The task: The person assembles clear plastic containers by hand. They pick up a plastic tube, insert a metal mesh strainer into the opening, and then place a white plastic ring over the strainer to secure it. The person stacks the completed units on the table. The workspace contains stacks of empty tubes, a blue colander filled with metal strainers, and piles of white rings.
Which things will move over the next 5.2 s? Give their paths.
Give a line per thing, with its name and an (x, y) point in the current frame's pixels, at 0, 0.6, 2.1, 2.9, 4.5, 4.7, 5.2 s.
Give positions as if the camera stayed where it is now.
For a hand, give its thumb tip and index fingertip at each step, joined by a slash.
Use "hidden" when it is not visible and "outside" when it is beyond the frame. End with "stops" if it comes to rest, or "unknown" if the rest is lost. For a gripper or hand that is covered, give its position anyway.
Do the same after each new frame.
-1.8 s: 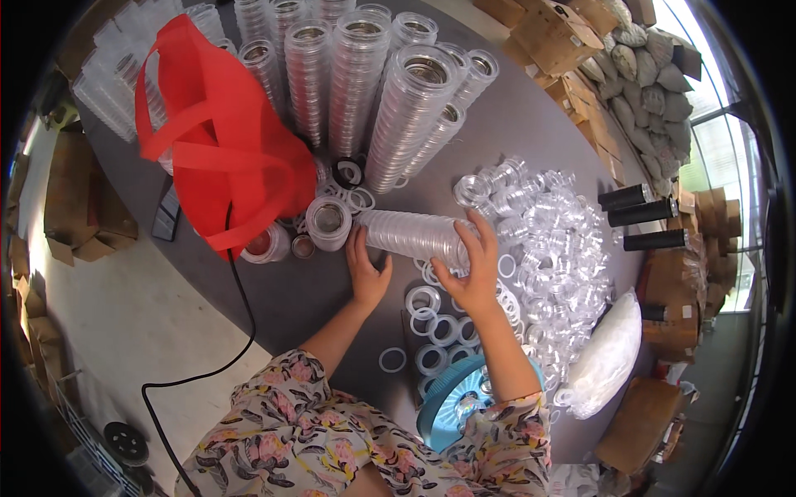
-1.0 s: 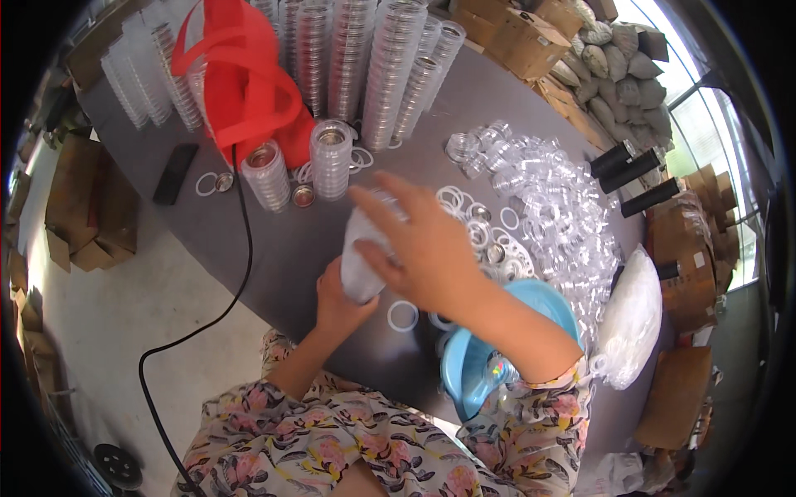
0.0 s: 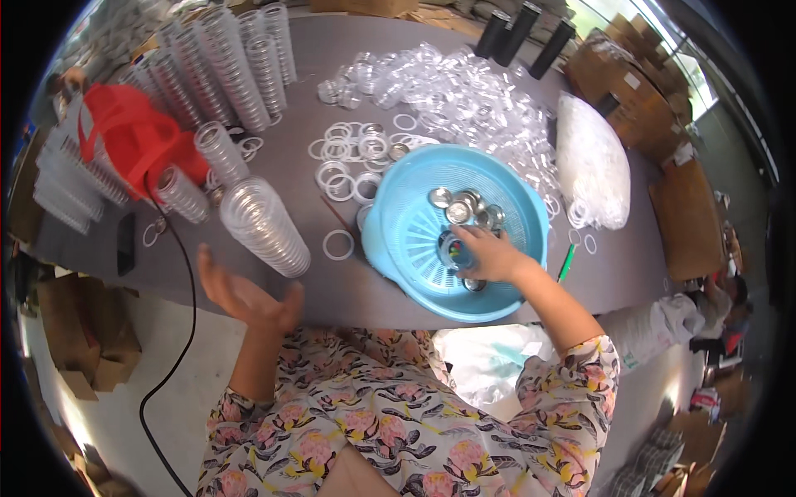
clear plastic cup: hidden hidden (250, 203) (220, 240) (239, 265) (238, 265) (233, 268)
metal mesh strainer: hidden hidden (258, 197) (223, 240) (238, 265) (237, 264) (221, 269)
metal mesh strainer: hidden hidden hidden (348, 196) (435, 194) hidden hidden
metal mesh strainer: hidden hidden hidden hidden hidden (449, 211) (353, 160)
left hand: (299, 274)/(234, 256) (442, 229)/(450, 219) (264, 226)/(262, 214) (223, 253)/(220, 246) (246, 275)/(242, 262) (241, 277)/(236, 260) (218, 284)/(203, 257)
right hand: (462, 268)/(457, 227) (469, 250)/(466, 214) (466, 271)/(461, 240) (365, 213)/(359, 194) (424, 210)/(415, 179) (453, 236)/(442, 212) (364, 181)/(364, 166)

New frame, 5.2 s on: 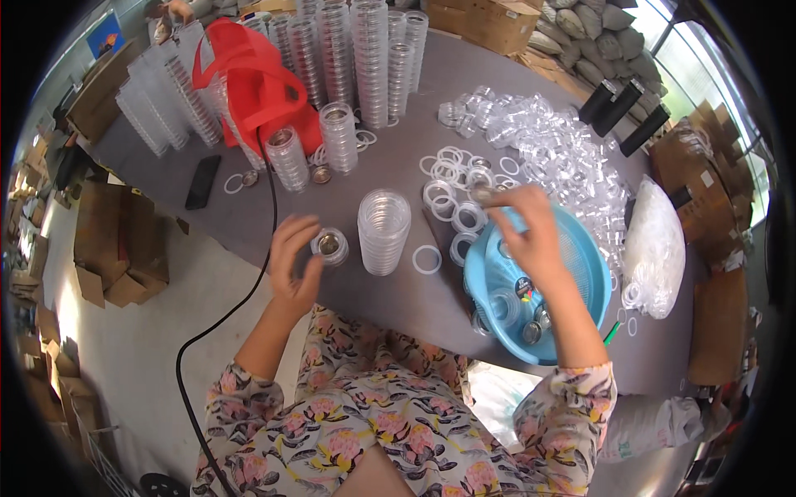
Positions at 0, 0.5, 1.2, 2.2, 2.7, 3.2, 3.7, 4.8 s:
clear plastic cup: (384, 214) (389, 212) (342, 185) (330, 241) (334, 241) hidden hidden hidden
clear plastic cup: hidden hidden (386, 219) (386, 219) (386, 219) (386, 219) (389, 222) (331, 239)
metal mesh strainer: (483, 194) (390, 212) (343, 186) (327, 240) (332, 239) hidden hidden hidden
metal mesh strainer: hidden hidden hidden hidden (520, 237) (386, 221) (390, 222) (326, 237)
left hand: (318, 258)/(316, 228) (382, 239)/(393, 221) (328, 199)/(336, 192) (325, 251)/(329, 237) (303, 247)/(305, 234) (377, 244)/(386, 217) (379, 250)/(390, 233) (326, 249)/(329, 235)
right hand: (489, 216)/(494, 203) (414, 230)/(419, 186) (387, 251)/(395, 207) (513, 300)/(514, 280) (517, 243)/(520, 235) (404, 230)/(398, 208) (378, 258)/(390, 204) (523, 198)/(527, 181)

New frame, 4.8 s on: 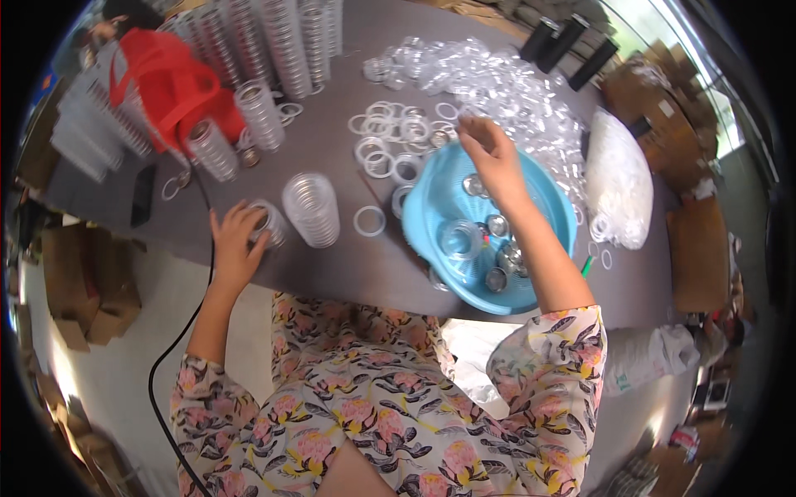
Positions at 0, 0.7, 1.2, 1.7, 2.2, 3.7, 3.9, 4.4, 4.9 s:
clear plastic cup: (262, 221) (239, 222) (239, 222) (239, 222) hidden hidden hidden hidden hidden
clear plastic cup: (307, 195) (307, 195) (307, 195) (314, 197) (253, 206) (248, 214) (248, 214) hidden hidden
clear plastic cup: hidden hidden hidden hidden (313, 200) (313, 200) (313, 200) (302, 199) (248, 202)
metal mesh strainer: hidden (498, 171) (310, 186) (316, 195) (252, 208) hidden (252, 216) hidden hidden
metal mesh strainer: hidden hidden hidden hidden hidden (313, 201) (315, 202) (301, 196) (245, 203)
left hand: (263, 232)/(262, 217) (242, 234)/(242, 215) (308, 207)/(309, 190) (312, 220)/(317, 209) (254, 218)/(252, 207) (306, 230)/(313, 207) (310, 229)/(315, 214) (299, 219)/(301, 209) (251, 217)/(249, 209)
right hand: (457, 138)/(460, 120) (495, 177)/(495, 174) (330, 203)/(317, 187) (320, 236)/(317, 177) (322, 230)/(328, 169) (337, 204)/(326, 180) (341, 225)/(333, 176) (307, 243)/(302, 193) (311, 230)/(315, 169)

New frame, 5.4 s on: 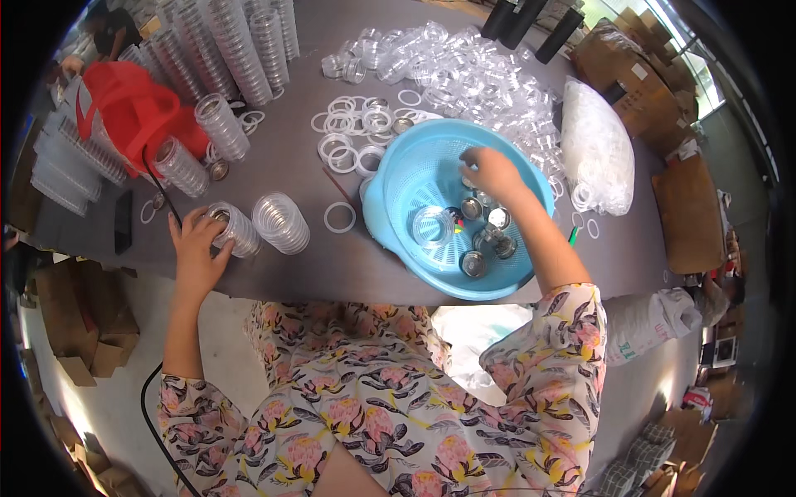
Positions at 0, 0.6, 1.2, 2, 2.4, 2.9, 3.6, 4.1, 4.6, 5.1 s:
stack of clear plastic cups: (281, 222) (281, 222) (281, 222) (288, 221) (285, 223) (281, 225) (287, 238) (283, 232) stops
clear plastic cup: (275, 214) (279, 211) (284, 209) (232, 190) (217, 217) stops
metal mesh strainer: (470, 175) (342, 171) (284, 208) (231, 191) (216, 216) (210, 217) stops
metal mesh strainer: hidden hidden hidden hidden hidden hidden (359, 149) (271, 218) stops
left hand: (228, 244)/(222, 227) (295, 216)/(292, 195) (301, 227)/(295, 219) (224, 205)/(226, 201) (226, 237)/(223, 223) (398, 254)/(414, 231) (350, 184)/(356, 173) (268, 238)/(272, 225) (273, 251)/(280, 228) (273, 251)/(282, 231)
right hand: (459, 167)/(463, 159) (371, 176)/(362, 163) (324, 297)/(306, 263) (275, 244)/(297, 199) (274, 247)/(299, 200) (286, 251)/(304, 212) (278, 258)/(292, 217) (283, 259)/(299, 214) (283, 258)/(298, 215) (274, 257)/(290, 206)

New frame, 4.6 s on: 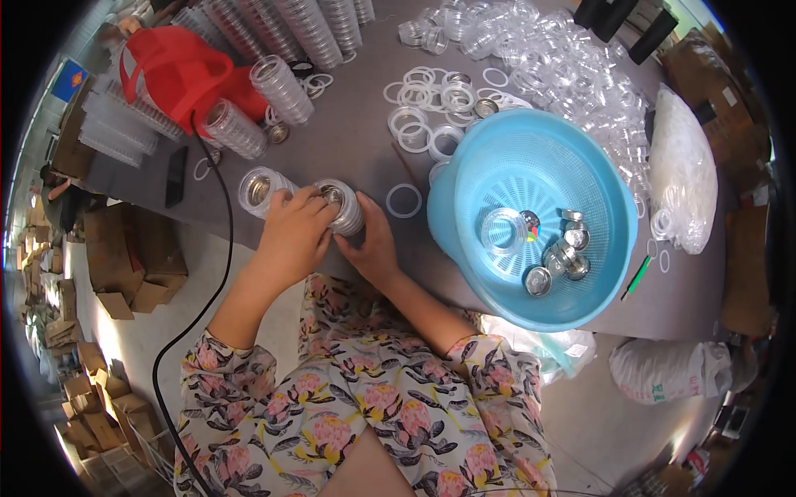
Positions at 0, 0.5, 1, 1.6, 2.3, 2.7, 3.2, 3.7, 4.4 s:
clear plastic cup: (332, 201) (332, 203) (331, 203) (258, 183) (251, 189) stops
metal mesh strainer: (330, 199) (329, 201) (330, 201) (255, 183) (249, 188) stops
metal mesh strainer: hidden hidden hidden hidden hidden (567, 210) (561, 232) (324, 208) (333, 207)
left hand: (325, 231)/(335, 208) (325, 231)/(338, 211) (323, 228)/(333, 210) (257, 208)/(254, 186) (540, 269)/(548, 270) (544, 246)/(551, 241) (553, 255)/(560, 227) (327, 228)/(327, 212) (339, 230)/(338, 217)
right hand: (338, 236)/(360, 193) (328, 233)/(352, 183) (326, 232)/(350, 185) (327, 230)/(352, 185) (332, 237)/(355, 196) (345, 254)/(365, 212) (338, 236)/(357, 195) (327, 233)/(346, 188) (327, 233)/(351, 185)

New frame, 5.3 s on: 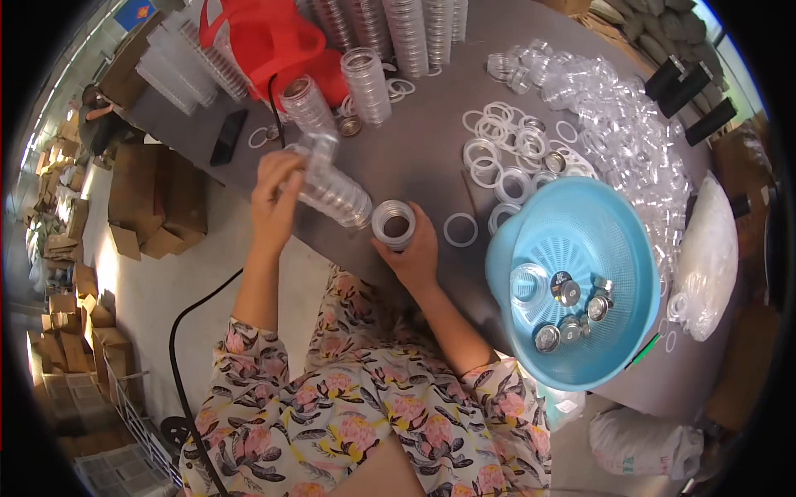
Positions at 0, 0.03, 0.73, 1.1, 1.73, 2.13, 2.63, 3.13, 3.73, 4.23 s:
stack of clear plastic cups: (394, 225) (395, 226) (390, 225) (381, 222) (382, 217) (388, 221) (391, 224) (391, 224) (387, 222) (375, 216)
clear plastic cup: (394, 221) (394, 221) (394, 221) (394, 221) (394, 221) (394, 221) (392, 222) (308, 162) (314, 160) (314, 165)
metal mesh strainer: (546, 337) (546, 337) (546, 337) (546, 337) (457, 268) (394, 222) (392, 222) (306, 159) (312, 161) (314, 164)
left hand: (298, 176)/(301, 163) (305, 180)/(309, 166) (313, 192)/(315, 174) (378, 228)/(388, 204) (552, 329)/(567, 330) (386, 236)/(392, 225) (392, 242)/(392, 237) (307, 189)/(309, 173) (312, 183)/(314, 156) (438, 261)/(446, 250)

